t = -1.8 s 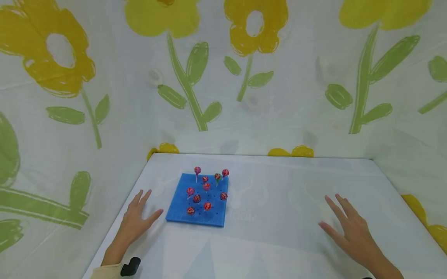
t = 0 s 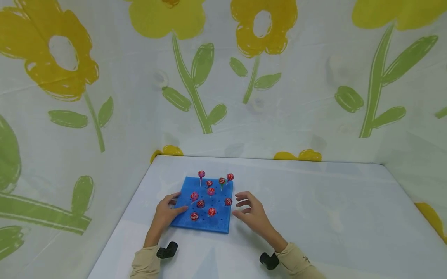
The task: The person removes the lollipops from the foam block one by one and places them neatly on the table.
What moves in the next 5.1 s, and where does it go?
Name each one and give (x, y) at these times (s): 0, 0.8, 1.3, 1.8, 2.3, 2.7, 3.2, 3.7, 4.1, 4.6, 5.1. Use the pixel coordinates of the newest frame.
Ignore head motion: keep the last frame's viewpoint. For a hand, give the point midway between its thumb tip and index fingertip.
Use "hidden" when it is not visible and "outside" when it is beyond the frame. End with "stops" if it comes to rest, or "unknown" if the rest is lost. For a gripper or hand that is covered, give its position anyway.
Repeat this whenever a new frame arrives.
purple lollipop: (228, 202) (224, 198) (225, 197) (228, 190) (240, 182) (243, 179) (245, 177) (246, 177) stops
right hand: (233, 204) (222, 199) (223, 197) (226, 191) (238, 182) (241, 178) (243, 176) stops

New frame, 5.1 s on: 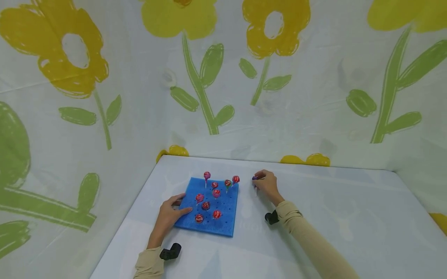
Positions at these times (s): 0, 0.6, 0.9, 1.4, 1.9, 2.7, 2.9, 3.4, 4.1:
right hand: (253, 179) (254, 179) (255, 175) (252, 173) (246, 175) (236, 179) (233, 178) (230, 179) (233, 174)

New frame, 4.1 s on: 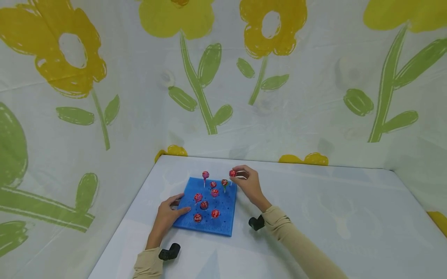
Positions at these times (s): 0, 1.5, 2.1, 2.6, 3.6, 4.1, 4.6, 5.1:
pink lollipop: (233, 174) (254, 168) (264, 170) (267, 173) (268, 176) (269, 178) stops
right hand: (231, 173) (252, 167) (262, 170) (264, 172) (266, 175) (267, 177) stops

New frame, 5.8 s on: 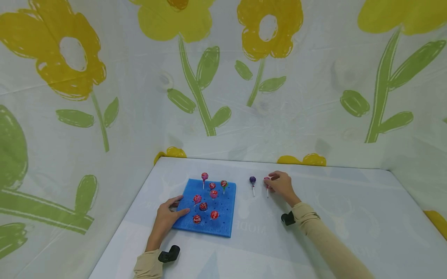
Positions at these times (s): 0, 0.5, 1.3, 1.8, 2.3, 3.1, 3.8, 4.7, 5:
green lollipop: (224, 184) (224, 184) (224, 184) (224, 184) (224, 184) (224, 184) (224, 184) (229, 180) (235, 178)
right hand: (266, 179) (268, 174) (255, 171) (245, 171) (235, 177) (221, 184) (219, 185) (224, 181) (231, 178)

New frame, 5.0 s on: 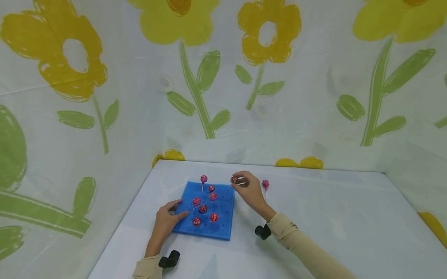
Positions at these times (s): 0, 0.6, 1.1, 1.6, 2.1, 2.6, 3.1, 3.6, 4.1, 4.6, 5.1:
green lollipop: (234, 180) (245, 177) (253, 175) (261, 177) (267, 178) (275, 178) (279, 178) (281, 179) (281, 182) stops
right hand: (230, 180) (241, 178) (250, 176) (256, 177) (265, 178) (272, 178) (276, 178) (279, 179) (279, 181) stops

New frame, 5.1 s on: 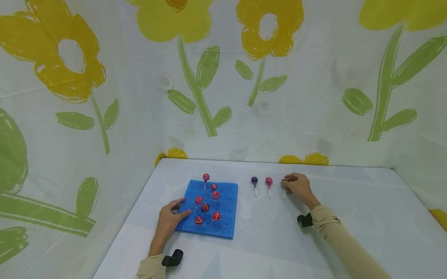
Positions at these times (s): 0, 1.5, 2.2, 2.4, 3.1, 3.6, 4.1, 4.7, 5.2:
red-orange lollipop: (217, 216) (217, 216) (217, 216) (217, 216) (217, 216) (217, 216) (216, 216) (218, 207) (225, 203)
right hand: (283, 180) (264, 174) (251, 184) (245, 188) (231, 204) (220, 215) (212, 219) (214, 210) (221, 205)

